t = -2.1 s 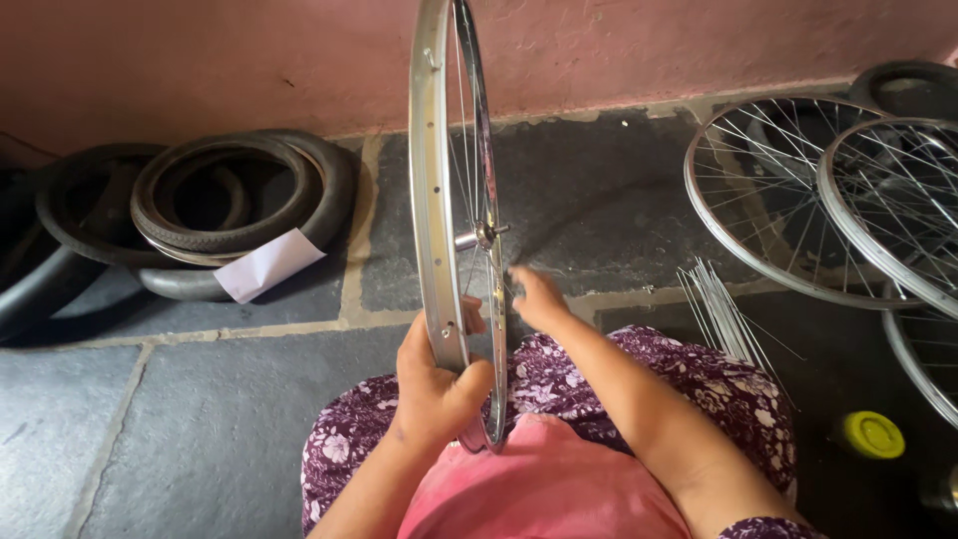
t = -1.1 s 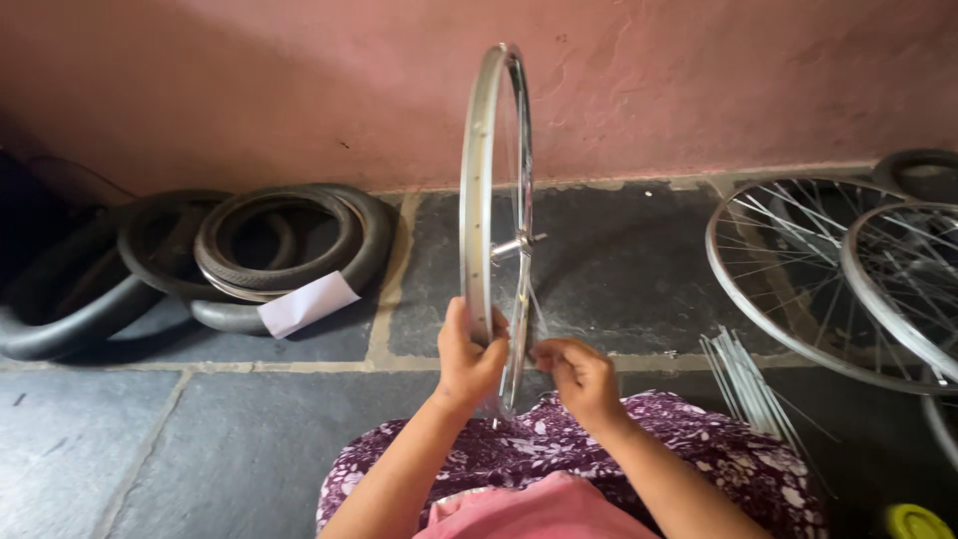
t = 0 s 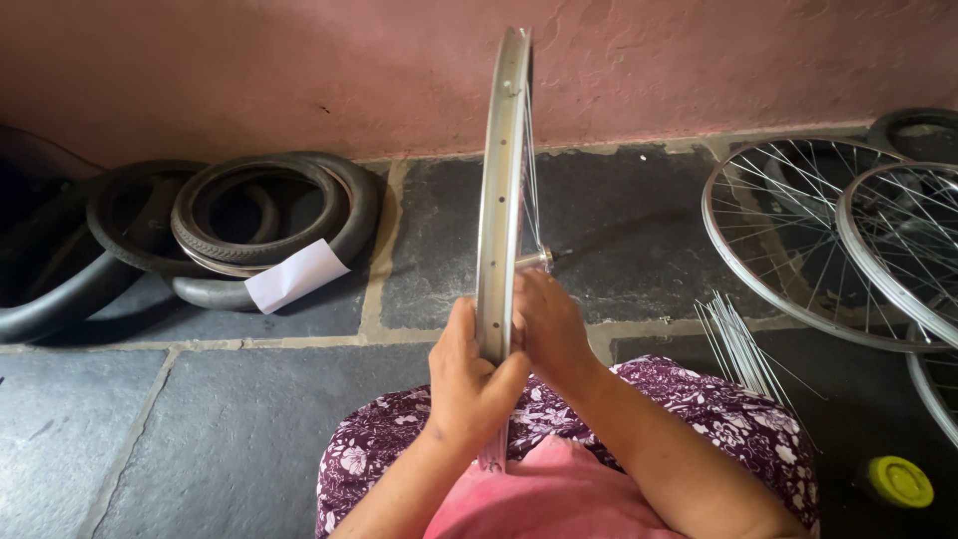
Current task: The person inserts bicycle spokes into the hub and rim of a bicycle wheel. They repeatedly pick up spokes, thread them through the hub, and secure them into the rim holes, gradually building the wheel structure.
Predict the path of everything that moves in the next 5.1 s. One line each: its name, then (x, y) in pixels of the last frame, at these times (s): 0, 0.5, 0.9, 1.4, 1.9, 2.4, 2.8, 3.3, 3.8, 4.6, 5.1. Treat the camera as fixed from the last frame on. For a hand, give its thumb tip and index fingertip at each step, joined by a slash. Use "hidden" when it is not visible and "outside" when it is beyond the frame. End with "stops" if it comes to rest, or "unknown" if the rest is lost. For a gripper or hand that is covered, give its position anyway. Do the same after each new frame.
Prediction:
partly laced silver bicycle wheel: (506, 252) (507, 249) (489, 252) (490, 243) (493, 208) (494, 205) (498, 216) (491, 245) (502, 248) stops
small metal spoke nipple: hidden hidden hidden hidden hidden hidden (609, 278) (501, 323) (495, 338) (495, 337) (504, 342)
left hand: (513, 348)/(495, 321) (513, 343)/(488, 328) (503, 348)/(471, 295) (501, 349)/(496, 303) (458, 269)/(448, 235) (474, 283)/(474, 245) (517, 295)/(506, 266) (531, 327)/(514, 287) (539, 336)/(523, 300) (538, 343)/(525, 311) (539, 345)/(525, 313)
right hand: (502, 311)/(502, 275) (508, 331)/(501, 302) (498, 330)/(485, 300) (592, 274)/(591, 256) (677, 323)/(674, 316) (662, 313)/(667, 314) (610, 274)/(606, 264) (504, 324)/(511, 312) (504, 336)/(506, 325) (501, 344)/(505, 333) (506, 351)/(510, 335)

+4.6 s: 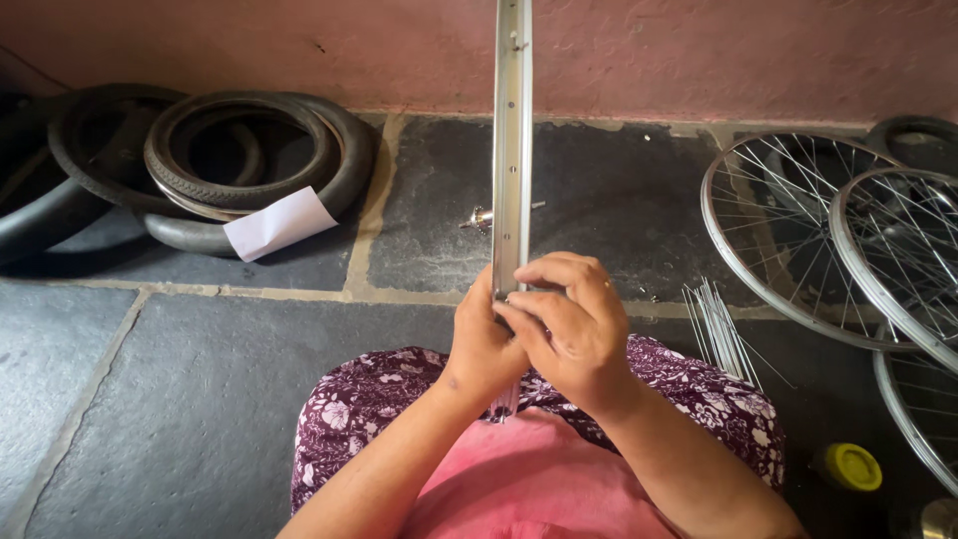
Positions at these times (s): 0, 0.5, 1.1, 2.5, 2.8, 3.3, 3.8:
partly laced silver bicycle wheel: (510, 210) (508, 208) (508, 208) (515, 199) (495, 211) (473, 198) (471, 196)
left hand: (537, 309)/(527, 276) (538, 311)/(527, 278) (539, 313)/(523, 277) (452, 330)/(407, 244) (477, 255)/(476, 215) (499, 205)/(489, 206) (489, 223)/(483, 221)
right hand: (504, 305)/(512, 294) (509, 312)/(517, 295) (504, 312)/(515, 297) (488, 334)/(482, 298) (488, 345)/(475, 330) (456, 373)/(450, 358) (505, 289)/(496, 269)

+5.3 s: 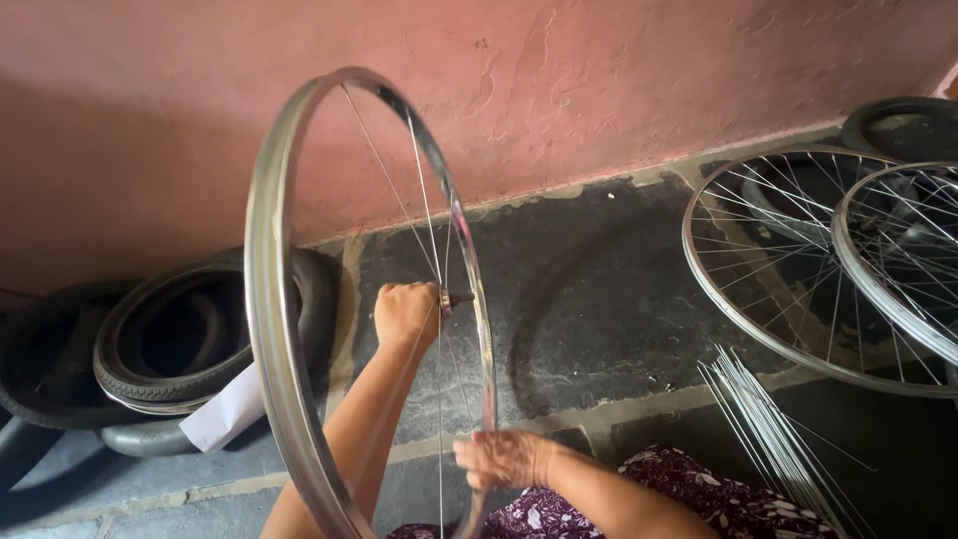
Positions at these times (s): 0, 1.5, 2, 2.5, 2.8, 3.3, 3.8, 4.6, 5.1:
partly laced silver bicycle wheel: (392, 304) (438, 306) (421, 315) (423, 337) (389, 344) (353, 360) (335, 367) (359, 377) (341, 381)
bundle of metal spokes: (766, 427) (766, 427) (766, 427) (766, 427) (766, 427) (760, 420) (748, 421) stops
single metal spoke: hidden hidden hidden hidden hidden hidden hidden (692, 333) (555, 433)
left hand: (441, 303)/(432, 307) (447, 305)/(446, 307) (432, 304)/(435, 312) (436, 338)/(436, 341) (431, 357)/(427, 356) (399, 359)/(389, 364) (400, 372)/(394, 366) (410, 366)/(404, 370) (407, 377)/(401, 378)
right hand: (468, 460)/(457, 478) (451, 518)/(428, 492) outside (474, 514)/(457, 514) (638, 414)/(641, 418) (763, 479)/(797, 452) (755, 441)/(764, 441) (679, 384)/(678, 371) (516, 436)/(522, 432)

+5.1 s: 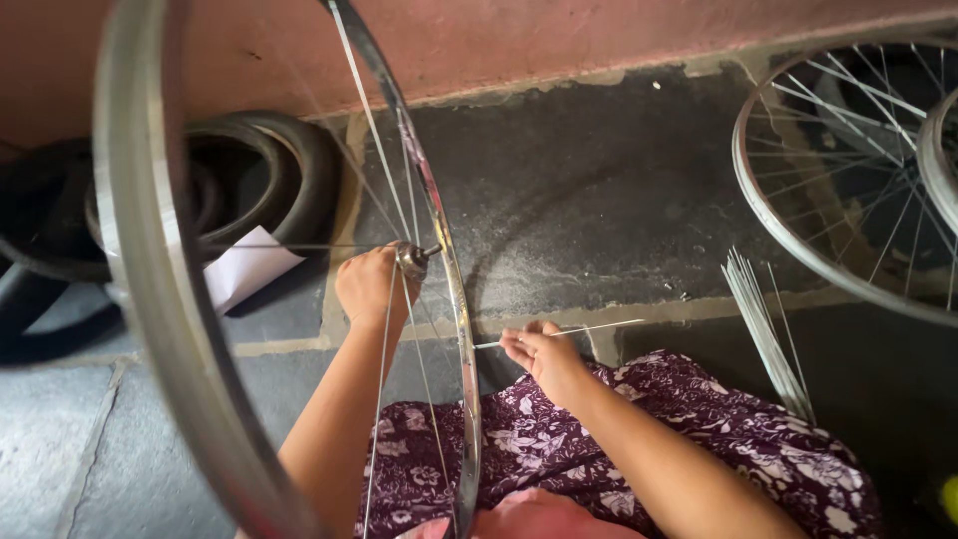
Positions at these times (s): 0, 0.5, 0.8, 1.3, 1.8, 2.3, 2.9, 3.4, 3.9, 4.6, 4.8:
partly laced silver bicycle wheel: (337, 258) (335, 265) (352, 273) (363, 265) (414, 265) (398, 268) (401, 267) (386, 265) (393, 264) (389, 265) (383, 265)
single metal spoke: (558, 332) (539, 335) (546, 333) (523, 333) (516, 338) (516, 338) (476, 346) (412, 348) (333, 351) (352, 315) (354, 316)
left hand: (408, 261)/(402, 262) (406, 259)/(399, 257) (425, 260)/(416, 264) (443, 258)/(431, 263) (464, 264)/(458, 265) (459, 259)/(455, 260) (478, 349)/(485, 329) (358, 383)/(362, 375) (236, 377)/(246, 370) (264, 345)/(265, 343) (270, 342)/(271, 344)
right hand: (517, 332)/(524, 328) (526, 323)/(517, 323) (533, 315)/(524, 317) (526, 320)/(527, 314) (494, 277)/(488, 237) (487, 267)/(478, 239) stops

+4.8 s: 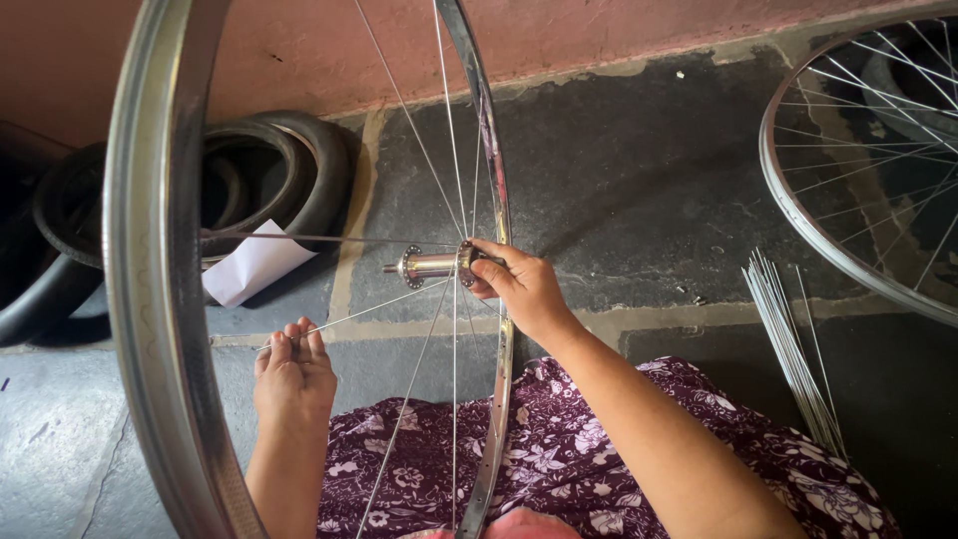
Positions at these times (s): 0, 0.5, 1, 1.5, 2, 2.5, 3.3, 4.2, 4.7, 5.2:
partly laced silver bicycle wheel: (374, 265) (380, 267) (375, 260) (379, 258) (381, 261) (377, 264) (391, 264) (410, 251) (413, 248) (362, 263)
single metal spoke: (356, 314) (470, 275) (553, 271) (568, 279) (575, 263) (594, 223) (599, 289) (396, 263) (455, 240) (493, 256)
left hand: (275, 338)/(277, 340) (362, 299)/(359, 297) (442, 279)/(413, 269) (454, 273)/(457, 250) (444, 273)/(451, 252) (451, 276)/(448, 252) (454, 272)/(460, 250) (451, 272)/(442, 270) (440, 270)/(443, 262) (420, 285)/(417, 260)
right hand: (479, 265)/(470, 243) (478, 267)/(469, 244) (482, 262)/(474, 240) (479, 265)/(477, 237) (521, 270)/(512, 272) (591, 226)/(577, 221) (554, 285)/(539, 280) (417, 293)/(365, 242) (453, 266)/(431, 252) (467, 268)/(459, 258)

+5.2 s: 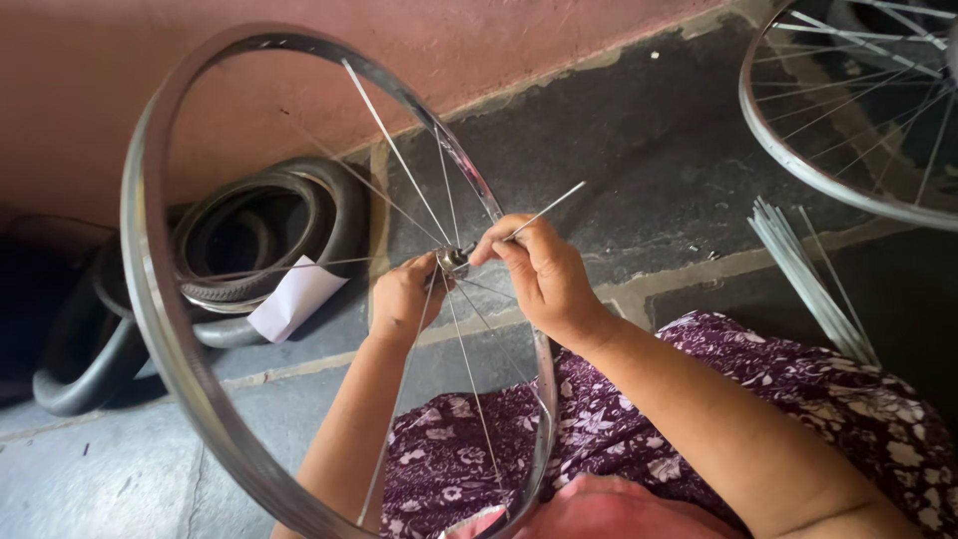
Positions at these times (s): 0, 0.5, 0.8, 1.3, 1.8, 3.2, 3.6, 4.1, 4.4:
partly laced silver bicycle wheel: (397, 269) (416, 304) (431, 283) (410, 251) (547, 252) (452, 257) (435, 257) (431, 259) (438, 265)
single metal spoke: (521, 228) (521, 286) (539, 334) (531, 337) (536, 291) (423, 184) (396, 126) (394, 152) (396, 143)
left hand: (453, 281)/(446, 259) (441, 280)/(448, 263) (453, 261)/(472, 247) (456, 246)/(478, 236) (478, 260)/(489, 246) (469, 267)/(469, 256) (471, 269)/(472, 253) (469, 271)/(467, 256) (413, 225)/(411, 221)
right hand: (500, 242)/(491, 234) (495, 285)/(484, 287) (522, 323)/(516, 320) (523, 353)/(521, 344) (537, 367)/(529, 338) (451, 223)/(438, 197) (416, 165)/(423, 159) (406, 173)/(415, 159) (404, 169)/(397, 160)

